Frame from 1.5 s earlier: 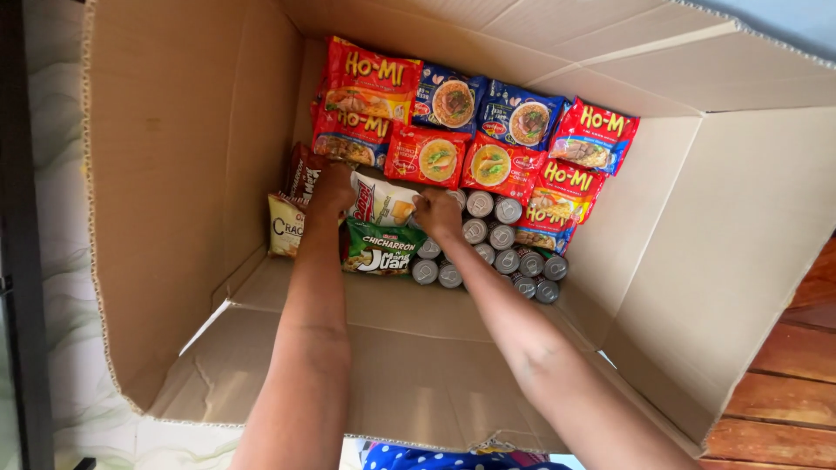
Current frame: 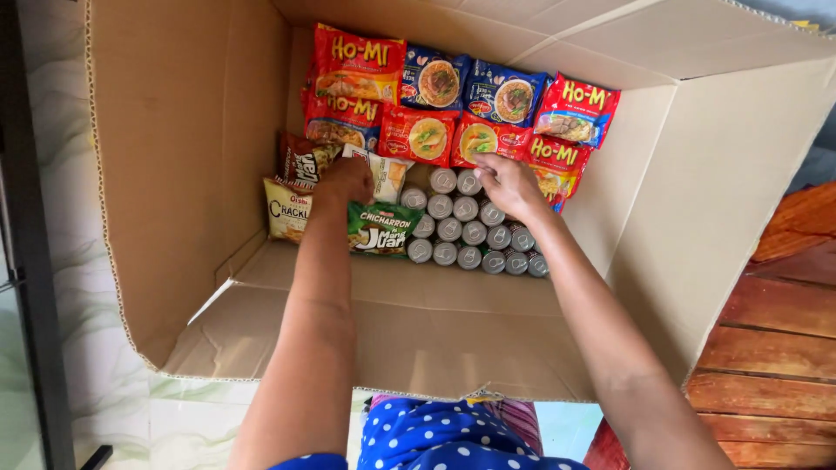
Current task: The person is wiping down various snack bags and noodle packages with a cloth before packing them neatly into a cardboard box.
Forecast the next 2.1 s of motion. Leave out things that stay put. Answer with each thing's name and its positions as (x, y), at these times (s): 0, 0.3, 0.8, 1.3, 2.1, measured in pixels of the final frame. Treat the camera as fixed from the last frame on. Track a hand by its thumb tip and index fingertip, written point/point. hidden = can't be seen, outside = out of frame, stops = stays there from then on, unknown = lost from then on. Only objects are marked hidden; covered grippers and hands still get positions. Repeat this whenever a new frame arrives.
white snack bag with red lettering: (379, 174) (376, 171) (423, 187) hidden hidden
left hand: (360, 195)/(361, 187) (353, 188)/(359, 185) (576, 187)/(607, 132) outside (817, 382)/outside
right hand: (477, 171)/(473, 153) (491, 182)/(489, 164) (676, 216)/(686, 173) outside outside

